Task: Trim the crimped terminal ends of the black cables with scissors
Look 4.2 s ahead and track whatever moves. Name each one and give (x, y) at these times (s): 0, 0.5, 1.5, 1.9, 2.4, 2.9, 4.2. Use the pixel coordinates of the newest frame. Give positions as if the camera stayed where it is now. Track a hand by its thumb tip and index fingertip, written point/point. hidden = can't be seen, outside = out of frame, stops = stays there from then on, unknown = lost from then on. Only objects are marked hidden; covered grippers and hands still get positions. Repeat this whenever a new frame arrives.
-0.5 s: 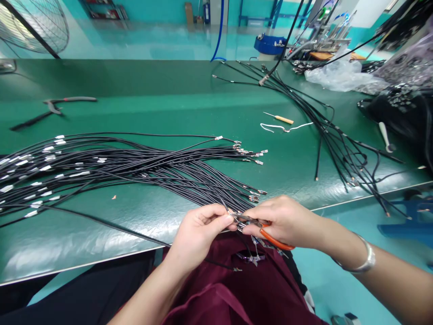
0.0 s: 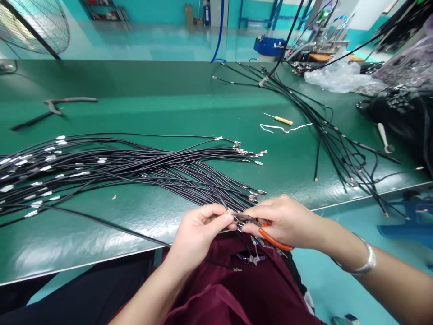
orange-handled scissors: (262, 227) (275, 201) (274, 176) (274, 181) (295, 182) (265, 154) (261, 137)
black cable with crimped terminal: (112, 224) (103, 226) (100, 214) (102, 221) (105, 229) (94, 209) hidden
black cable with crimped terminal: hidden hidden hidden hidden hidden (186, 146) (180, 137)
left hand: (235, 218)/(234, 227) (245, 189)/(247, 202) (240, 179)/(250, 178) (242, 182)/(250, 182) (241, 190)/(250, 191) (237, 166)/(244, 164) (237, 150)/(239, 144)
right hand: (245, 230)/(241, 228) (248, 192)/(252, 183) (248, 176)/(249, 169) (247, 180)/(249, 173) (274, 177)/(265, 180) (257, 154)/(250, 149) (240, 137)/(241, 137)

